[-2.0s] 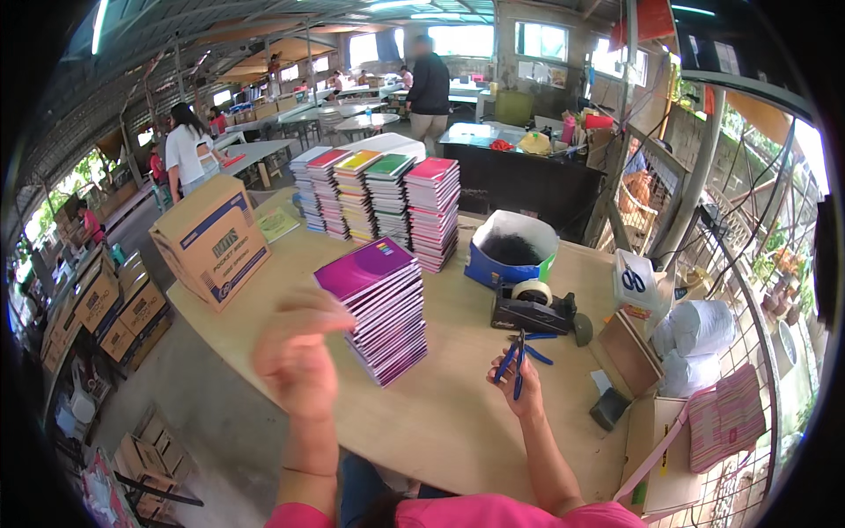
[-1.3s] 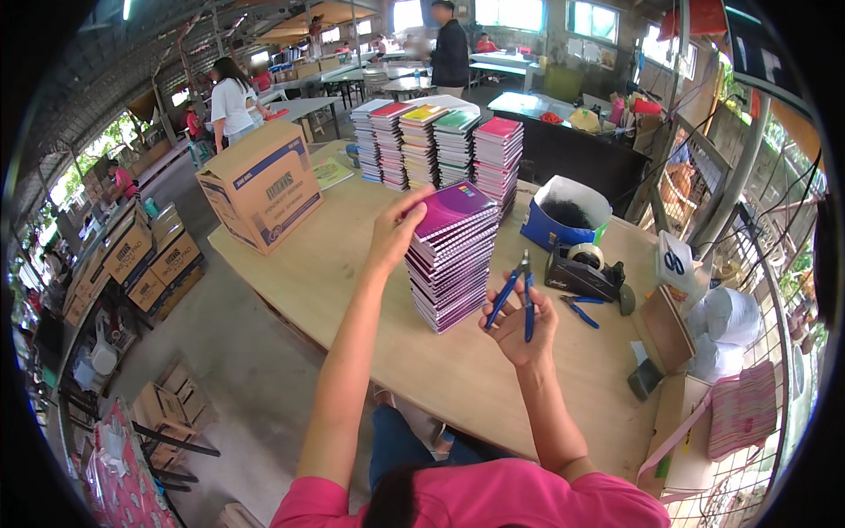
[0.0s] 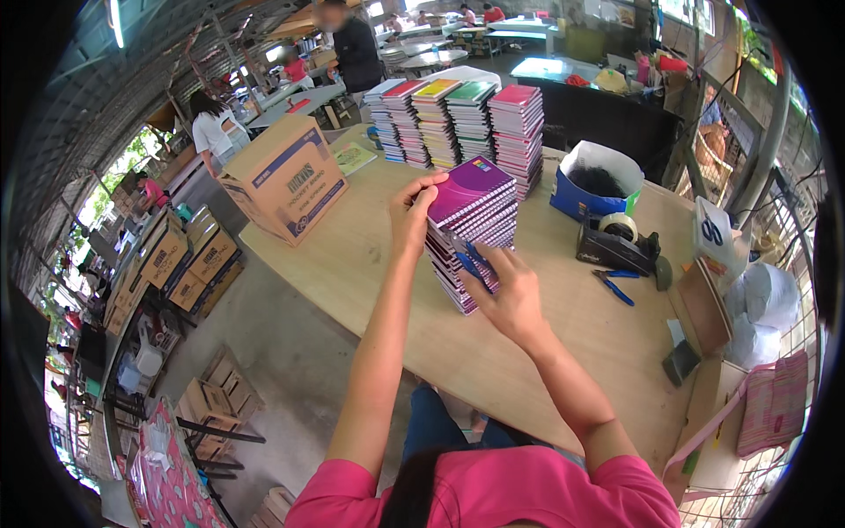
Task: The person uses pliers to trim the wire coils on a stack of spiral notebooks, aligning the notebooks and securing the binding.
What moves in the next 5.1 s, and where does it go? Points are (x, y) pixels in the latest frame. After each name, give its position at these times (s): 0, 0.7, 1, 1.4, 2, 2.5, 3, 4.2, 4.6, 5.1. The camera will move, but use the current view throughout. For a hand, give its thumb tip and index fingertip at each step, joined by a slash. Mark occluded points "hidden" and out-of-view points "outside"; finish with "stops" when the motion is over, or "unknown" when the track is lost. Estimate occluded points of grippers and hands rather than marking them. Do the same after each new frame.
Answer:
blue-handled cutting pliers: (470, 257) (472, 267) (466, 263) (473, 263) (475, 269) (473, 273) (475, 279) (478, 282) (470, 290) (476, 292)
right hand: (466, 276)/(479, 246) (469, 287)/(489, 250) (464, 279)/(477, 254) (468, 286)/(488, 255) (471, 287)/(491, 260) (471, 290)/(487, 265) (471, 294)/(486, 269) (473, 298)/(489, 272) (467, 305)/(482, 280) (471, 308)/(487, 281)

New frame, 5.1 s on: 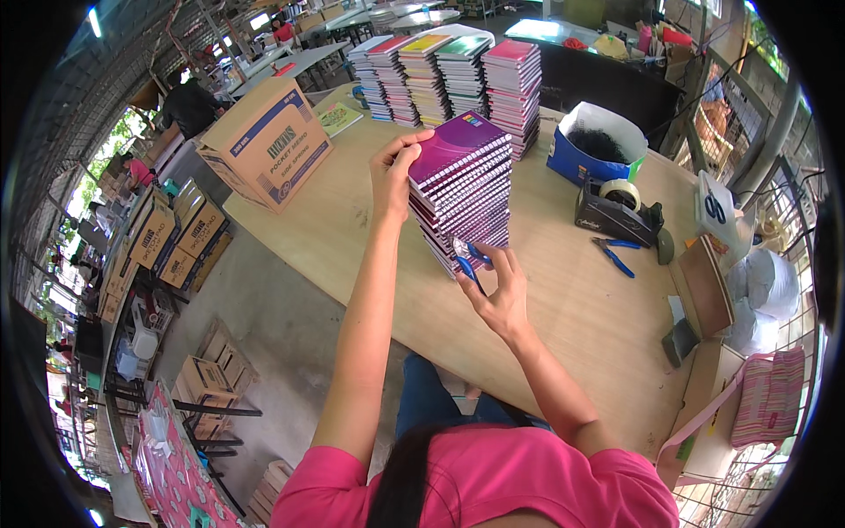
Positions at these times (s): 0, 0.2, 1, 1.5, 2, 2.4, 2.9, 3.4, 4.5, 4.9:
blue-handled cutting pliers: (469, 259) (470, 257) (468, 274) (473, 268) (470, 269) (468, 273) (475, 274) (472, 277) (474, 285) (469, 278)
right hand: (463, 276)/(481, 247) (465, 274)/(482, 245) (464, 272)/(472, 255) (468, 277)/(473, 264) (470, 277)/(471, 267) (464, 282)/(477, 262) (473, 289)/(487, 265) (469, 291)/(486, 265) (471, 283)/(470, 282) (467, 291)/(481, 270)

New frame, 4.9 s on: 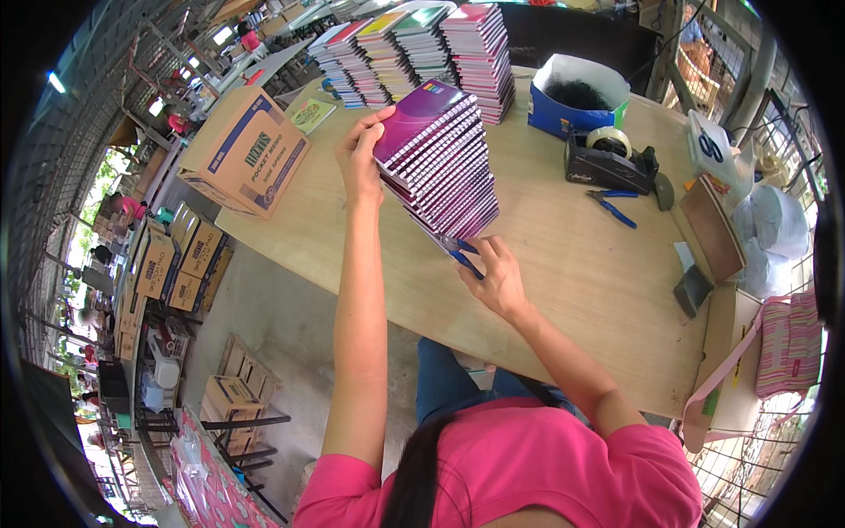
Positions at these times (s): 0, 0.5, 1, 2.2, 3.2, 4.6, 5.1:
blue-handled cutting pliers: (461, 252) (469, 254) (468, 256) (467, 265) stops
right hand: (462, 265)/(472, 242) (470, 270)/(482, 241) (472, 256)/(470, 252) (472, 266)/(473, 260) (471, 267)/(478, 253) (479, 281)/(485, 254) (481, 274)/(491, 256)

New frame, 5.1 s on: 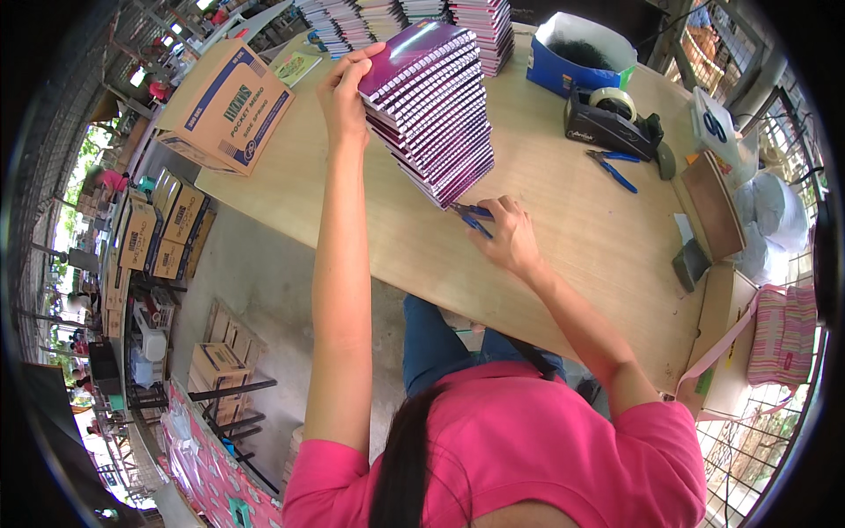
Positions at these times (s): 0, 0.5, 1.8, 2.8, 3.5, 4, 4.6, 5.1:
blue-handled cutting pliers: (470, 215) (471, 217) (449, 224) (569, 195) (569, 195) (569, 195) (569, 195) (505, 238)
left hand: (367, 61)/(378, 47) (365, 59)/(377, 46) (366, 59)/(378, 45) (395, 143)/(419, 146) (513, 176)/(480, 181) (421, 137)/(443, 129) (347, 180)/(355, 172) (438, 217)/(424, 210)
right hand: (473, 228)/(484, 209) (470, 224)/(479, 214) (473, 240)/(480, 214) (474, 185)/(486, 174) (501, 120)/(479, 123) (519, 115)/(503, 106) (533, 166)/(544, 141) (480, 246)/(492, 219)

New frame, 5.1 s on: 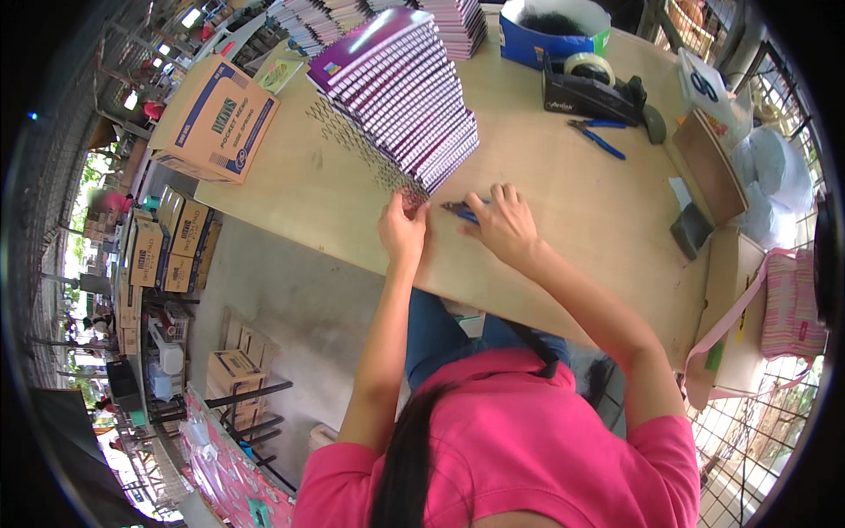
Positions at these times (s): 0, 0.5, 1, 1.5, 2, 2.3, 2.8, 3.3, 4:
blue-handled cutting pliers: (465, 211) (453, 205) (449, 203) (460, 206) stops
right hand: (467, 228)/(477, 200) (454, 212)/(471, 186) (450, 217)/(469, 194) (453, 211)/(470, 184) (448, 212)/(468, 184) (443, 214)/(463, 191) (446, 211)/(465, 184) (449, 212)/(472, 190) (446, 213)/(468, 194)

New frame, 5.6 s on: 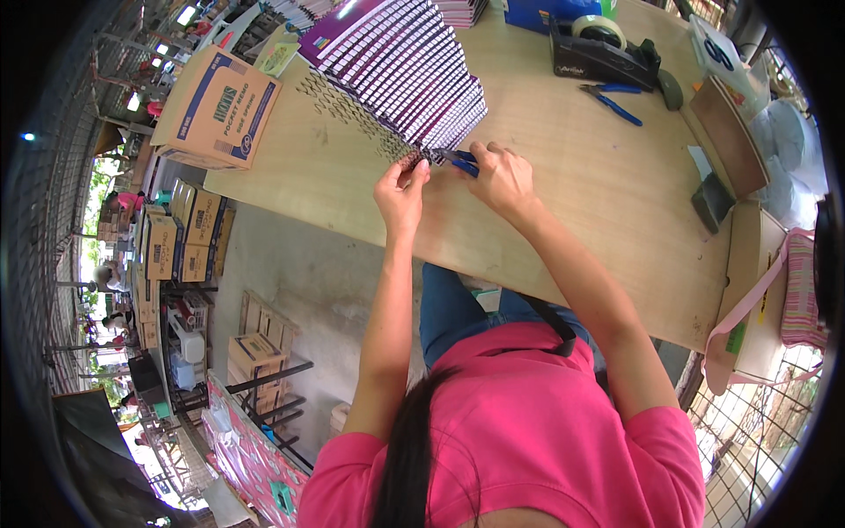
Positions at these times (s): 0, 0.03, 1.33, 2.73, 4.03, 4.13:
blue-handled cutting pliers: (461, 160) (463, 160) (446, 158) (443, 153) (446, 141) (442, 140)
left hand: (423, 162)/(420, 157) (423, 162)/(419, 158) (414, 166)/(407, 155) (403, 156)/(398, 152) (394, 151)/(392, 146) (394, 149)/(392, 142)
right hand: (459, 173)/(477, 155) (461, 172)/(479, 155) (453, 170)/(467, 149) (449, 166)/(460, 145) (449, 157)/(463, 134) (445, 155)/(461, 129)

